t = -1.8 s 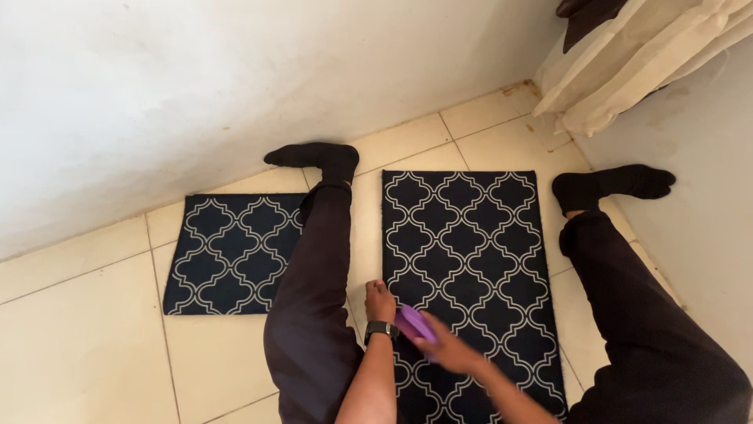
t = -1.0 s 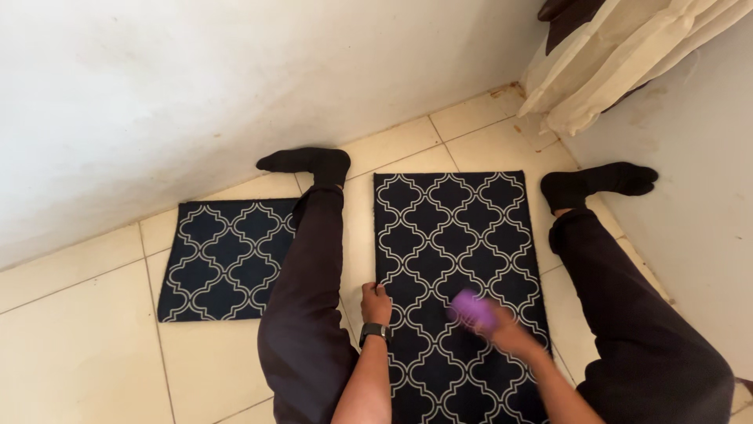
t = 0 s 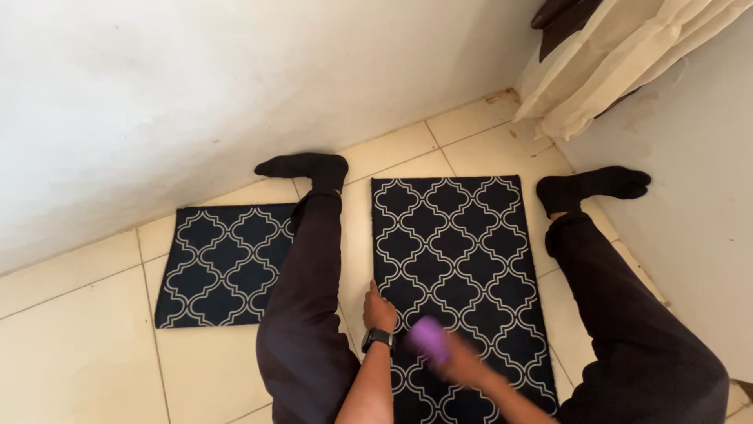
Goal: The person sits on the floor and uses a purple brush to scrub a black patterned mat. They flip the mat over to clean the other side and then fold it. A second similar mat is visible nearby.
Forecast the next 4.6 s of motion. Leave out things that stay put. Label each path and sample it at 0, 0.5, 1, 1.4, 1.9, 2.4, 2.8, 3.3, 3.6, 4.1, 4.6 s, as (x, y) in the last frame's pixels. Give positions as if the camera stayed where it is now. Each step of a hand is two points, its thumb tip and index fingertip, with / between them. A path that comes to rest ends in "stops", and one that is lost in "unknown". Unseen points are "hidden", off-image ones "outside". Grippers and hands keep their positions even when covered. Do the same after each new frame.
purple scrub brush: (428, 340) (463, 330) (523, 302) (441, 336) (410, 343) (511, 293) (426, 355) (435, 316) (471, 308) (413, 336) (478, 297)
left hand: (385, 300)/(373, 280) (381, 286)/(381, 289) (379, 293)/(381, 299) (378, 292)/(378, 295) (378, 291)/(379, 294) (384, 291)/(379, 290) (379, 285)/(380, 291) (374, 282)/(379, 290) (382, 296)/(373, 280) (382, 290)/(378, 292) (383, 293)/(379, 296)
right hand: (435, 364)/(436, 336) (458, 341)/(468, 332) (497, 305)/(511, 306) (441, 357)/(445, 339) (413, 360)/(421, 335) (499, 297)/(508, 300) (430, 375)/(432, 345) (435, 327)/(450, 309) (468, 320)/(486, 295) (417, 347)/(419, 315) (470, 307)/(491, 283)

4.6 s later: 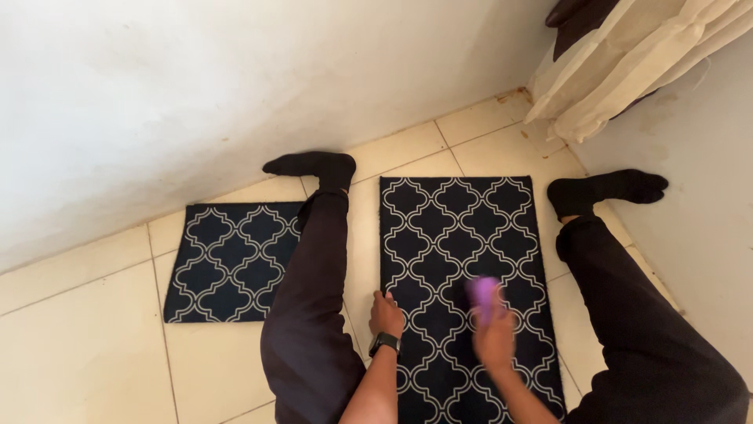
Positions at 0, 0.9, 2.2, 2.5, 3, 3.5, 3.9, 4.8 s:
purple scrub brush: (485, 299) (451, 309) (521, 305) (483, 301) (503, 286) (429, 279) (461, 215) (460, 208)
black patterned mat: (466, 298) (471, 291) (465, 292) (467, 295) (472, 292) (468, 288) stops
left hand: (389, 293)/(384, 296) (390, 305)/(381, 272) (389, 281)/(381, 289) (385, 285)/(388, 296) (389, 286)/(391, 302) (391, 290)/(386, 300) (393, 292)/(389, 301) (385, 252)/(381, 256)
right hand: (477, 309)/(498, 285) (457, 326)/(453, 296) (508, 308)/(536, 300) (475, 306)/(506, 292) (494, 295)/(506, 284) (432, 290)/(424, 270) (455, 229)/(460, 207) (462, 221)/(460, 200)

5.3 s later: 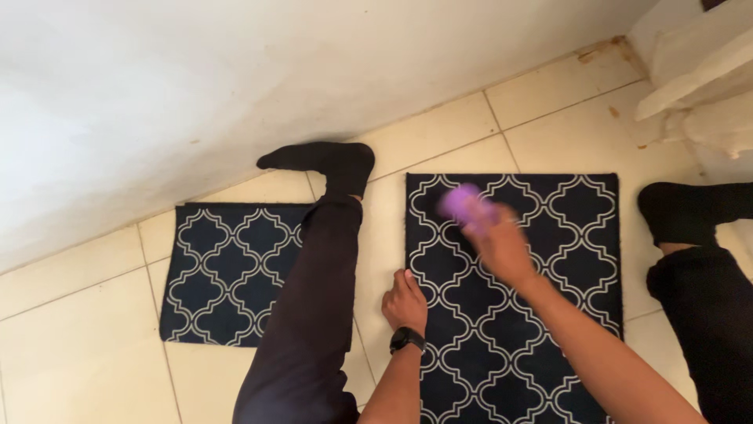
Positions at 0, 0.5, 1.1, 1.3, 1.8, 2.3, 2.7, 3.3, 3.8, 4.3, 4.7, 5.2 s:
purple scrub brush: (468, 208) (431, 201) (541, 233) (584, 216) (574, 198) (582, 188) (496, 294) (454, 352) (540, 344) (643, 365) (457, 389) (494, 355)
black patterned mat: (514, 317) (512, 318) (510, 318) (509, 323) (507, 320) (502, 313) (500, 318) (492, 320) (489, 310) (489, 307) (491, 300) (494, 294)
left hand: (408, 272)/(405, 274) (408, 274)/(407, 277) (411, 274)/(407, 280) (411, 277)/(406, 280) (407, 278)/(401, 281) (402, 278)/(396, 279) (398, 280)/(392, 279) (393, 339)/(385, 337) (390, 316)/(388, 317) (392, 314)/(389, 311) (397, 316)/(394, 315) (402, 319)/(391, 318)
right hand: (468, 230)/(469, 202) (434, 221)/(429, 193) (533, 248)/(538, 229) (571, 232)/(591, 202) (564, 214)/(587, 185) (573, 197)/(603, 176) (505, 313)/(499, 286) (453, 375)/(459, 339) (534, 366)/(559, 336) (620, 369)/(664, 359) (478, 406)/(461, 382) (494, 380)/(493, 365)

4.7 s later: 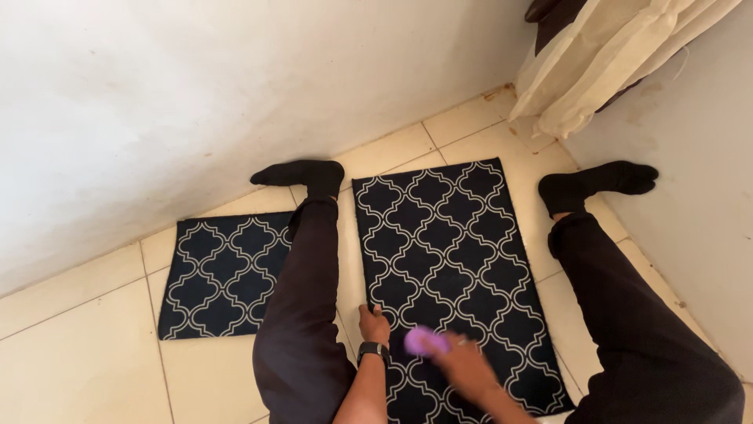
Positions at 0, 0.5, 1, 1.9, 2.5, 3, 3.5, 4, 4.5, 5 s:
purple scrub brush: (428, 344) (452, 307) (543, 308) (511, 305) (457, 294) (390, 308) (399, 333) (400, 378) (464, 322) (493, 317)
black patterned mat: (451, 284) (452, 277) (448, 273) (456, 258) (464, 257) (461, 259) (454, 261) (451, 255) stops
left hand: (376, 306)/(374, 308) (380, 307)/(371, 309) (376, 300)/(374, 302) (382, 305)/(383, 300) (387, 311)/(386, 306) (358, 306)/(387, 311) (369, 299)/(386, 303) (389, 296)/(393, 293) (390, 307)/(383, 306) (385, 304)/(378, 305)
right hand: (446, 355)/(431, 338) (455, 327)/(453, 315) (529, 317)/(555, 298) (503, 310)/(529, 294) (451, 309)/(465, 285) (395, 323)/(399, 298) (406, 349)/(409, 321) (409, 403)/(408, 363) (473, 344)/(475, 323) (488, 339)/(501, 326)

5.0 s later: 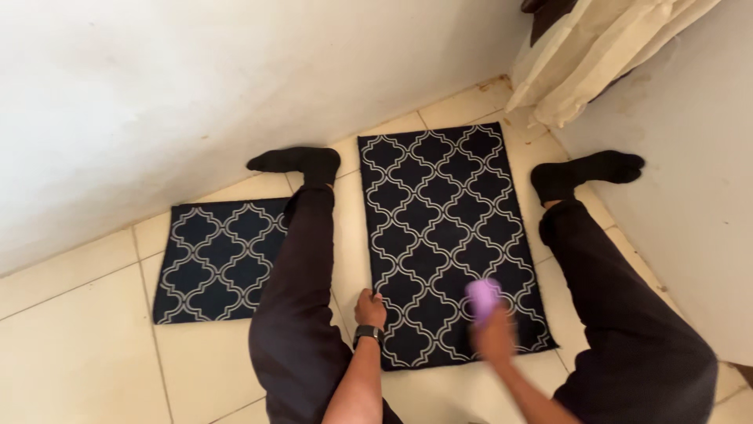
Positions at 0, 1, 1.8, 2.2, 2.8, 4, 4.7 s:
purple scrub brush: (484, 302) (482, 312) (482, 298) (524, 287) (492, 287) (414, 321) (436, 354)
left hand: (378, 291)/(371, 291) (438, 278)/(440, 255) (440, 281)/(446, 262) (377, 302)/(404, 279) (376, 305)/(401, 281) (374, 301)/(397, 274) (369, 332)/(383, 278)
right hand: (478, 322)/(491, 310) (414, 349)/(433, 299) (456, 303)/(480, 272) (505, 299)/(521, 272) (489, 301)/(498, 277) (426, 338)/(419, 316) (454, 366)/(434, 333)

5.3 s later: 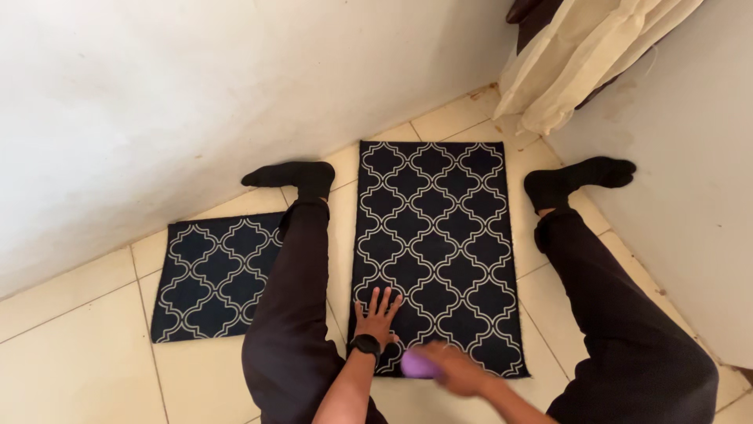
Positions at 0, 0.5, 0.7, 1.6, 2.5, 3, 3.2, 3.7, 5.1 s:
purple scrub brush: (421, 365) (418, 373) (492, 281) (404, 366) (481, 269) (479, 272) (445, 297) (482, 255) (424, 240)
black patterned mat: (435, 251) (433, 255) (437, 261) (433, 270) (437, 285) (438, 287) (439, 287) (443, 284) (445, 282)
left hand: (396, 338)/(400, 296) (396, 349)/(412, 300) (402, 343)/(419, 305) (383, 333)/(391, 288) (379, 326)/(389, 284) (374, 321)/(388, 284) (370, 318)/(389, 285) (377, 318)/(392, 286) (377, 323)/(396, 287)
right hand: (442, 381)/(417, 350) (435, 379)/(417, 341) (479, 301)/(492, 273) (422, 372)/(405, 337) (476, 288)/(484, 259) (472, 294)/(480, 268) (452, 311)/(454, 280) (477, 266)/(492, 243) (420, 257)/(431, 234)

